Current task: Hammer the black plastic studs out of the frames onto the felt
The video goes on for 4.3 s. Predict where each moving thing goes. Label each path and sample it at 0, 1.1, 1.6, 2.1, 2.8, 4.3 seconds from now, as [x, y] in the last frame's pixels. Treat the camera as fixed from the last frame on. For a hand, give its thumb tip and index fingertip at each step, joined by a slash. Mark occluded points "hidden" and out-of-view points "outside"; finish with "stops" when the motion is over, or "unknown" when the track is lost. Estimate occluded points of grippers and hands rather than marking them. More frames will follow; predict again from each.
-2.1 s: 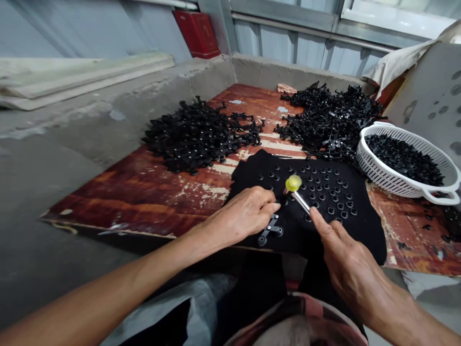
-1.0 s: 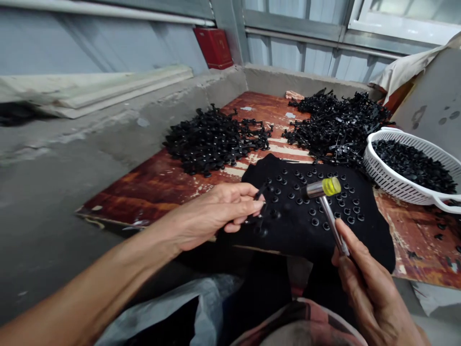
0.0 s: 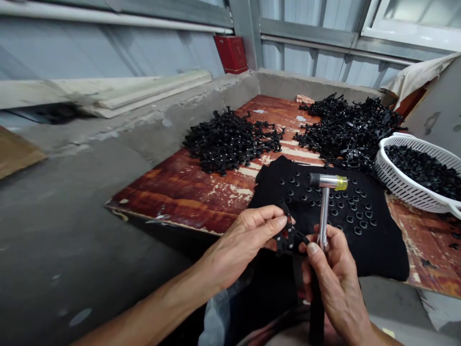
small mallet with yellow and black tips: [322, 240] [340, 252] [338, 253] [336, 254] [315, 212] [317, 211]
black plastic lattice frame: [290, 235] [271, 211] stops
left hand: [296, 219]/[288, 234] [280, 203]/[274, 214] stops
right hand: [309, 240]/[310, 238] [335, 253]/[329, 252] [334, 253]/[325, 254] [333, 255]/[322, 256] [332, 241]/[311, 205] [332, 238]/[312, 206]

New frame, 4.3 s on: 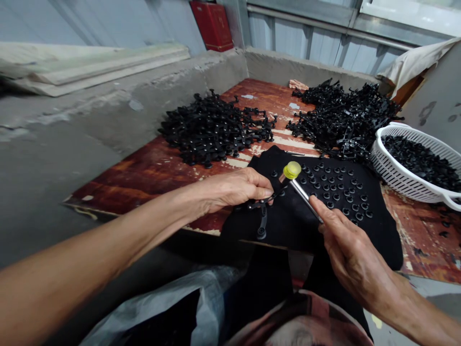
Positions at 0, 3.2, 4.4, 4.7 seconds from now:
small mallet with yellow and black tips: [313, 205] [399, 237] [360, 252] [371, 252]
black plastic lattice frame: hidden [319, 166] [333, 267] [313, 237]
left hand: [272, 197]/[268, 206] [319, 161]/[307, 166] [323, 258]/[327, 276] [319, 223]/[309, 239]
right hand: [328, 232]/[307, 199] [392, 239]/[381, 235] [340, 249]/[348, 256] [364, 250]/[355, 251]

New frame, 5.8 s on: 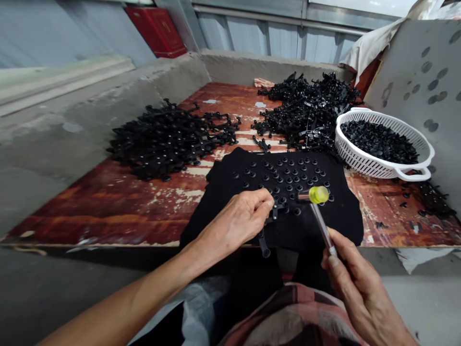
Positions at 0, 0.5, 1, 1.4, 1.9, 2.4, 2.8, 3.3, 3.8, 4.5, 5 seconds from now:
small mallet with yellow and black tips: [330, 246] [329, 244] [328, 244] [327, 242] [315, 237] [365, 256] [345, 238] [326, 234] [320, 228] [350, 243] [342, 245]
black plastic lattice frame: [271, 216] [271, 217] [272, 217] [271, 216] [271, 216] [273, 217] [261, 229] [295, 234] [286, 231] [283, 215] [285, 215]
left hand: [272, 203]/[264, 218] [272, 203]/[266, 218] [272, 203]/[266, 219] [271, 204]/[264, 217] [272, 202]/[268, 219] [271, 205]/[264, 220] [279, 214]/[269, 224] [294, 219]/[288, 222] [289, 219]/[285, 211] [290, 215]/[277, 209] [290, 214]/[276, 210]
right hand: [330, 262]/[324, 232] [330, 269]/[330, 230] [328, 262]/[325, 226] [329, 262]/[325, 225] [332, 262]/[315, 221] [346, 266]/[337, 223] [335, 244]/[327, 224] [308, 235]/[314, 237] [306, 230]/[305, 233] [336, 244]/[332, 245] [337, 249]/[327, 242]

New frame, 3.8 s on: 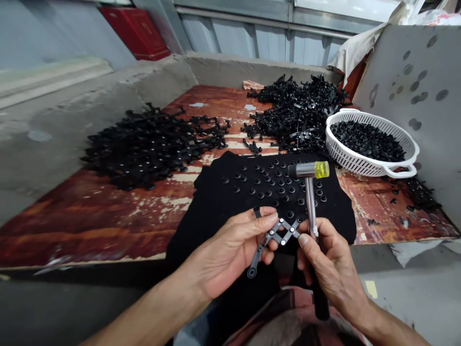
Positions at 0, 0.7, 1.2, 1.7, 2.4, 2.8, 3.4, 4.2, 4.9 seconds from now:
small mallet with yellow and black tips: [313, 229] [343, 242] [336, 244] [322, 240] [346, 243] [340, 245] [334, 247] [313, 223] [315, 219]
black plastic lattice frame: [279, 234] [276, 218] [277, 218] [275, 218] [268, 227] [264, 226] [264, 226] [261, 226] [262, 248]
left hand: [281, 221]/[278, 213] [283, 217]/[270, 212] [283, 216]/[269, 213] [281, 213]/[269, 213] [279, 206]/[270, 214] [273, 204]/[262, 220] [272, 205]/[264, 222] [268, 205]/[257, 223] [284, 225]/[277, 241]
right hand: [299, 232]/[299, 234] [330, 243]/[327, 245] [331, 249]/[321, 242] [336, 266]/[320, 227] [347, 253]/[340, 218] [341, 250]/[336, 224] [335, 253]/[332, 227] [324, 248]/[307, 207] [304, 228]/[295, 223]

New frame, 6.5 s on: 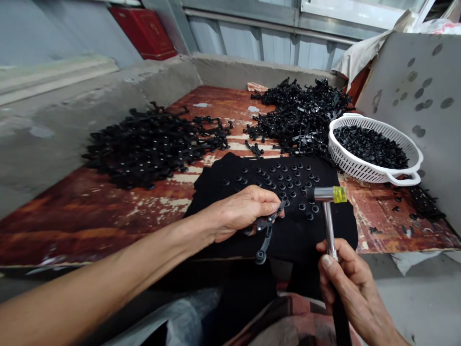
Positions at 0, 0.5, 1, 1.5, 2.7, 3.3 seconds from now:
small mallet with yellow and black tips: [331, 250] [322, 229] [334, 227] [340, 245] [325, 226] [333, 228]
black plastic lattice frame: [267, 225] [288, 257] [274, 226] [273, 219] stops
left hand: [285, 211]/[280, 220] [291, 245]/[282, 268] [279, 217]/[273, 231] [282, 209]/[273, 221] [283, 213]/[273, 223] [281, 211]/[267, 220]
right hand: [323, 255]/[314, 255] [302, 232]/[308, 236] [317, 226]/[314, 231] [327, 245]/[324, 247] [331, 246]/[319, 204] [334, 243]/[325, 206]

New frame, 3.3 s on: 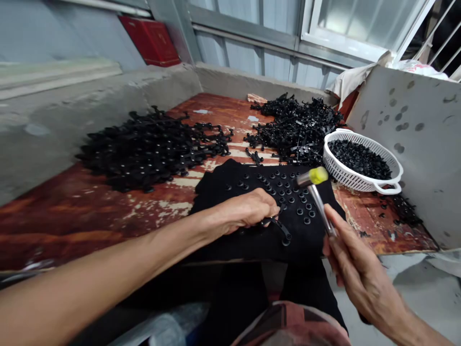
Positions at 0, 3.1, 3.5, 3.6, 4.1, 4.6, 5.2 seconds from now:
small mallet with yellow and black tips: [329, 229] hidden [327, 236] [322, 239] [318, 241] [319, 249] [328, 246]
black plastic lattice frame: [254, 156] [238, 115] [276, 215] [288, 233] [293, 256] [293, 260] [291, 269]
left hand: [283, 214]/[270, 223] [241, 123]/[247, 128] [291, 194]/[284, 208] [297, 205]/[290, 218] [308, 239]/[295, 245] [308, 246]/[294, 251] [301, 251]/[290, 262]

